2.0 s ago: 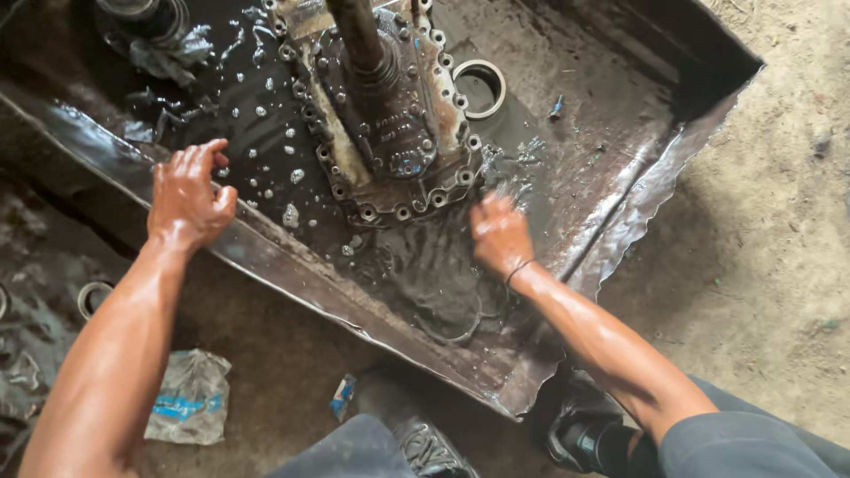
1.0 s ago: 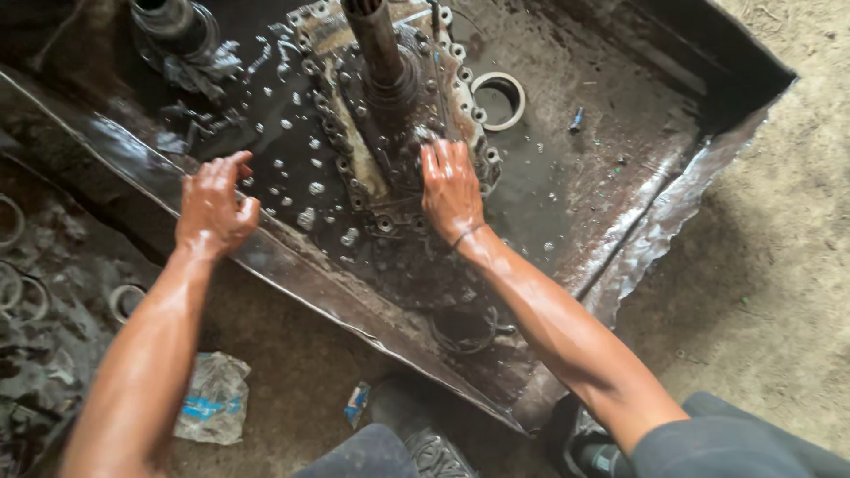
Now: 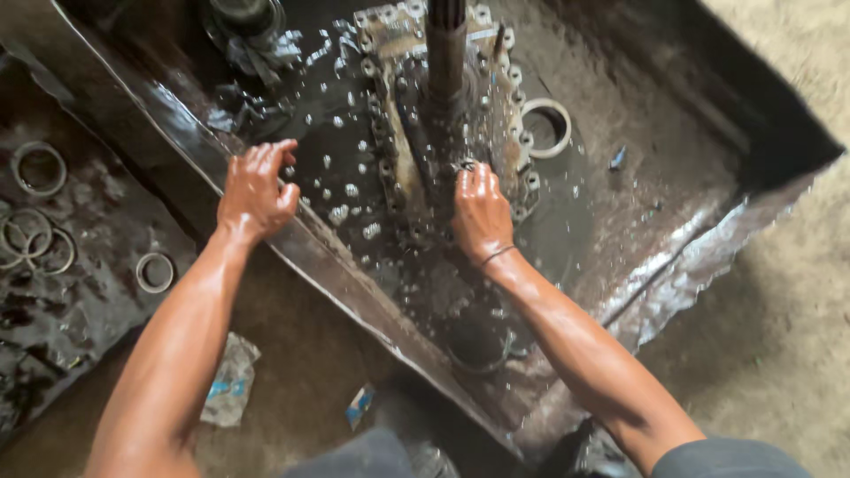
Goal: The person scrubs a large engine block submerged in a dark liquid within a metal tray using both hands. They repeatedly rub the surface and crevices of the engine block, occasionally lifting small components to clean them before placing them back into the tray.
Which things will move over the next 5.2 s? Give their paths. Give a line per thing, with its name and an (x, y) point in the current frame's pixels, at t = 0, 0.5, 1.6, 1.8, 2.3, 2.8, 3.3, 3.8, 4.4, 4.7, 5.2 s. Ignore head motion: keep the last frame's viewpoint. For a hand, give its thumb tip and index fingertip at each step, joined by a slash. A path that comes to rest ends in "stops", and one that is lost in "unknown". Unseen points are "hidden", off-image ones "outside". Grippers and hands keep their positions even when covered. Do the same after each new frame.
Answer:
small dark scrubbing pad: (469, 167) hidden hidden (473, 219) (511, 232) (468, 225) (463, 195) (458, 164) (454, 150) (512, 210) (533, 210)
left hand: (289, 185)/(291, 143) (289, 185)/(291, 145) (310, 156)/(310, 115) (296, 151)/(297, 113) (287, 168)/(288, 125) (283, 175)/(282, 133) (282, 175)/(282, 131) (291, 174)/(293, 132) (296, 175)/(299, 134) (298, 174)/(303, 136) (301, 172)/(307, 137)
right hand: (471, 189)/(471, 163) (477, 126)/(481, 103) (451, 204)/(456, 191) (476, 245)/(474, 222) (513, 247)/(517, 218) (479, 238)/(474, 215) (456, 110)/(472, 57) (465, 200)/(448, 163) (457, 187)/(447, 161) (531, 221)/(527, 207) (532, 211)/(539, 197)

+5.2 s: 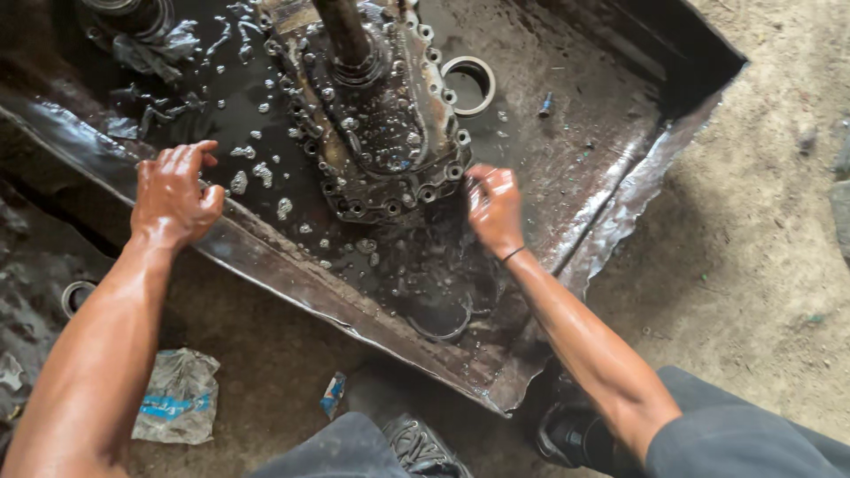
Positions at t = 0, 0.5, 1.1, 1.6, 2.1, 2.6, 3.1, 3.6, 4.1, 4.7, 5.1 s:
small dark scrubbing pad: (473, 187) (495, 154) (478, 236) (486, 179) outside outside outside outside outside outside outside
left hand: (215, 187)/(214, 146) (229, 185)/(226, 141) (353, 16)/outside outside outside outside (430, 107)/(412, 69) (402, 59)/outside (413, 15)/outside outside outside
right hand: (472, 189)/(477, 174) (489, 172)/(486, 157) (488, 243)/(481, 206) (485, 187)/(486, 182) outside (336, 47)/(294, 44) outside outside outside outside outside

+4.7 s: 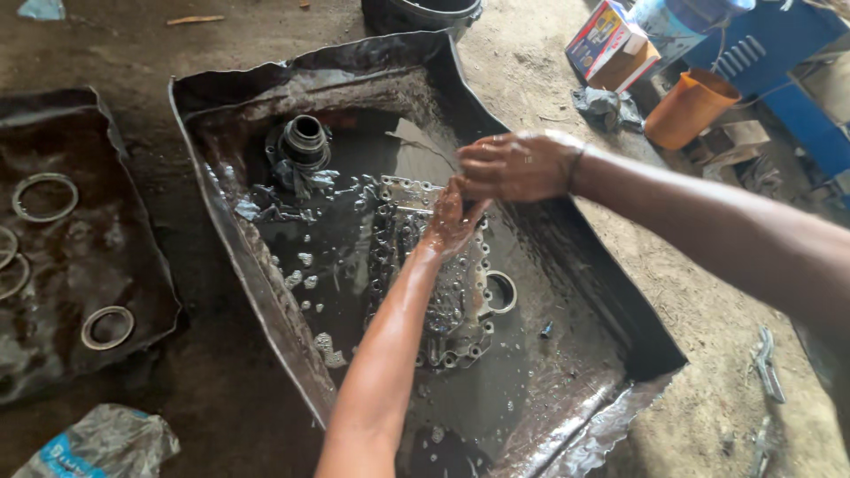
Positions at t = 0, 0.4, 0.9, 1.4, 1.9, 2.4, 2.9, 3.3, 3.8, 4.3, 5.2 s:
small dark scrubbing pad: (476, 163) (474, 169) (471, 175) (446, 228) (430, 260) (428, 266) (427, 266) (424, 265) (443, 252) (442, 231) (440, 191)
left hand: (485, 202)/(455, 173) (485, 189)/(460, 170) (466, 175)/(473, 169) (489, 153)/(483, 142) (467, 153)/(449, 184) (461, 153)/(455, 164) (455, 153)/(452, 161) (447, 153)/(445, 160) (450, 153)/(451, 151) (449, 170)/(450, 132) (445, 165)/(447, 127)
right hand: (482, 192)/(457, 172) (459, 151)/(472, 138) (503, 205)/(480, 185) (478, 185)/(474, 169) (427, 279)/(434, 255) (420, 292)/(425, 265) (419, 291)/(423, 263) (418, 294)/(419, 265) (437, 256)/(442, 240) (421, 183)/(405, 184) (443, 194)/(430, 183)

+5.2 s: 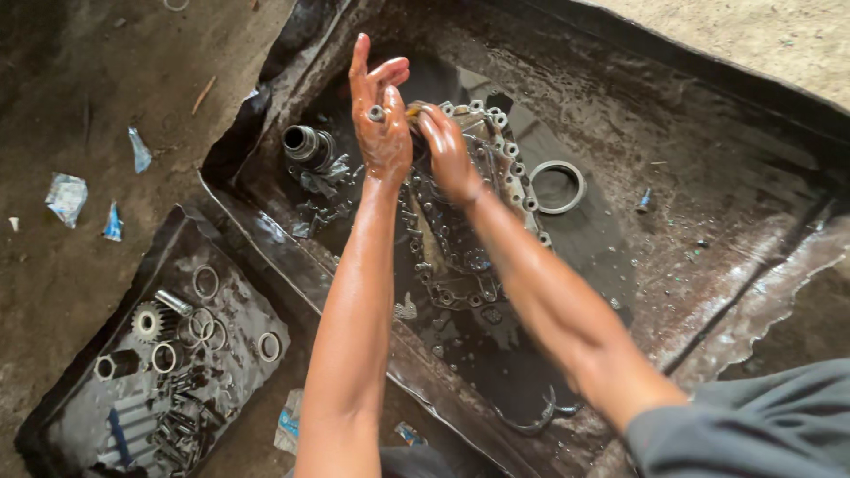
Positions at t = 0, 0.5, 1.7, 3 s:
left hand: (392, 88)/(363, 41) (398, 87)/(369, 32) (414, 89)/(414, 67) (397, 107)/(397, 75)
right hand: (418, 119)/(402, 111) (409, 158)/(423, 104) (434, 205)/(378, 183) (422, 205)/(440, 166)

